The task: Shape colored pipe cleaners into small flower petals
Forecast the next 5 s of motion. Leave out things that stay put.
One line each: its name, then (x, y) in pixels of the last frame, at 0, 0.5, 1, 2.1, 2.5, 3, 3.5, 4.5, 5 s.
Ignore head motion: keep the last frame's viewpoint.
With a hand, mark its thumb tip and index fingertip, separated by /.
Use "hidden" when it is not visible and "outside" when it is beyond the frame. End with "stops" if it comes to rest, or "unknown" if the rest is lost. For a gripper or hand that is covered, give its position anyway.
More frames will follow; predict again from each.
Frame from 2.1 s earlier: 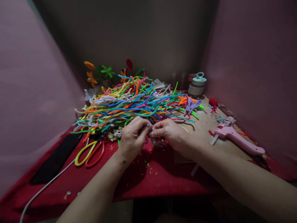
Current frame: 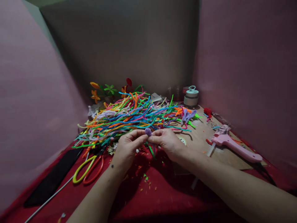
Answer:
purple pipe cleaner petal: (148, 132) (147, 135) (145, 138) (147, 136) (147, 139) (151, 151) (146, 134) (150, 137) (148, 136)
left hand: (148, 135)/(149, 135) (147, 136)/(146, 137) (150, 139)/(149, 142) (148, 136)/(147, 139) (146, 136)/(146, 137) (148, 138)/(148, 139) (144, 135)/(146, 137) (154, 140)/(153, 149) (151, 139)/(152, 148)
right hand: (146, 138)/(152, 142) (146, 142)/(148, 145) (147, 148)/(151, 149) (147, 146)/(152, 148) (146, 145)/(152, 149) (147, 150)/(151, 150) (144, 142)/(151, 145) (150, 132)/(153, 135) (148, 133)/(149, 135)

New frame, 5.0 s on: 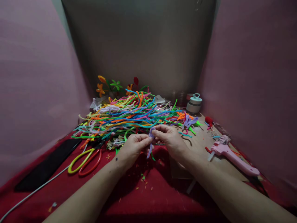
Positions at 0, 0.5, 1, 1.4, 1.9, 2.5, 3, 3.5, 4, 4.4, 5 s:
purple pipe cleaner petal: (151, 135) (153, 128) (151, 131) (151, 131) (146, 137) (146, 138) (148, 139) (149, 143) (152, 128) (154, 125) (155, 128)
left hand: (154, 139)/(153, 148) (150, 134)/(150, 139) (147, 140)/(148, 142) (147, 138)/(148, 138) (149, 141)/(150, 141) (149, 142)/(149, 143) (149, 137)/(149, 141) (148, 135)/(149, 139) (149, 134)/(148, 140) (151, 133)/(147, 133) (153, 136)/(153, 139)
right hand: (152, 133)/(152, 134) (151, 133)/(153, 139) (152, 136)/(152, 139) (151, 138)/(153, 142) (149, 144)/(151, 149) (150, 147)/(151, 150) (149, 144)/(152, 150) (148, 144)/(152, 149) (150, 133)/(155, 137) (151, 129)/(154, 131) (151, 132)/(154, 135)

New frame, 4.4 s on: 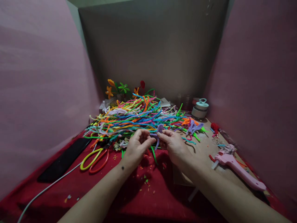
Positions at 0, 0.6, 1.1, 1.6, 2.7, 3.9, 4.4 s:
purple pipe cleaner petal: (159, 131) (159, 133) (159, 138) (159, 137) (160, 137) (162, 136) (163, 136)
left hand: (155, 139)/(152, 138) (157, 141)/(157, 144) (154, 142)/(155, 145) (153, 138)/(155, 141) (151, 135)/(154, 142) (159, 146)/(158, 154) (160, 148)/(162, 156)
right hand: (156, 135)/(158, 137) (156, 138)/(158, 140) (157, 144)/(158, 145) (158, 139)/(159, 142) (160, 138)/(159, 140) (160, 140)/(162, 142) (160, 137)/(158, 138)

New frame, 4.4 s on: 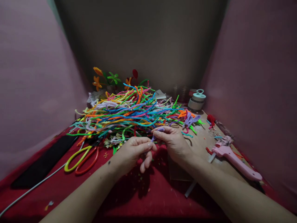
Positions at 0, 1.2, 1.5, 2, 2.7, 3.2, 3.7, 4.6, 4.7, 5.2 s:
purple pipe cleaner petal: (157, 131) (191, 114) (202, 113) hidden hidden hidden hidden hidden hidden hidden
long purple pipe cleaner: hidden hidden hidden (116, 106) (123, 105) (123, 97) (158, 122) (161, 157) (151, 153) (143, 126)
left hand: (154, 144)/(157, 153) (190, 116)/(190, 120) (192, 124)/(193, 126) (112, 109)/(115, 108) (123, 108)/(124, 110) (114, 103)/(117, 102) unknown
right hand: (154, 133)/(153, 133) (150, 140)/(148, 145) unknown

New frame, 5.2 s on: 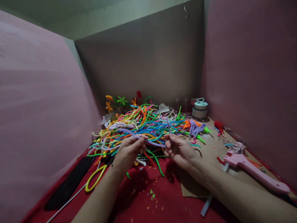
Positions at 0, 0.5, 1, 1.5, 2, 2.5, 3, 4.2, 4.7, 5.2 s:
long purple pipe cleaner: (149, 142) (147, 146) (145, 148) (146, 172) (170, 179) (177, 189) (174, 193) (142, 195) (150, 201) (160, 204)
left hand: (144, 139)/(147, 139) (124, 131)/(126, 132) (121, 131)/(124, 131) (132, 134)/(136, 135) (152, 145)/(155, 143) (158, 149)/(161, 150) (159, 153)/(159, 157) (123, 160)/(123, 160) unknown
right hand: (170, 135)/(167, 137) (168, 136)/(163, 139) (168, 137)/(163, 139) (167, 137)/(158, 144) (156, 161)/(157, 166) (156, 154)/(159, 159) (159, 149)/(160, 155) (159, 153)/(160, 153) (159, 153)/(160, 154) (159, 158)/(161, 159)

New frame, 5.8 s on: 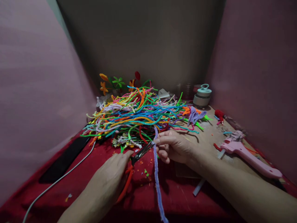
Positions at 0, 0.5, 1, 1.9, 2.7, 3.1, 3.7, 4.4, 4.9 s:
long purple pipe cleaner: (158, 185) (166, 187) (191, 198) (193, 200) (184, 202) (155, 196) (157, 185) (137, 143) (137, 142)
scissors with yellow and red handles: (130, 164) (133, 164) (134, 166) (135, 168) (134, 167) (95, 161) (93, 159) (89, 155) (89, 155)
left hand: (125, 168)/(134, 155) (125, 169)/(134, 155) (125, 173)/(135, 156) (128, 176)/(137, 160) (123, 174)/(137, 160) (96, 165)/(99, 163) unknown
right hand: (155, 143)/(158, 146) (157, 147)/(159, 149) (159, 150)/(163, 157) (160, 153)/(163, 159) (160, 152)/(161, 156) (157, 146)/(158, 148) (155, 137)/(156, 138) (166, 121)/(167, 125) (167, 120)/(163, 116)

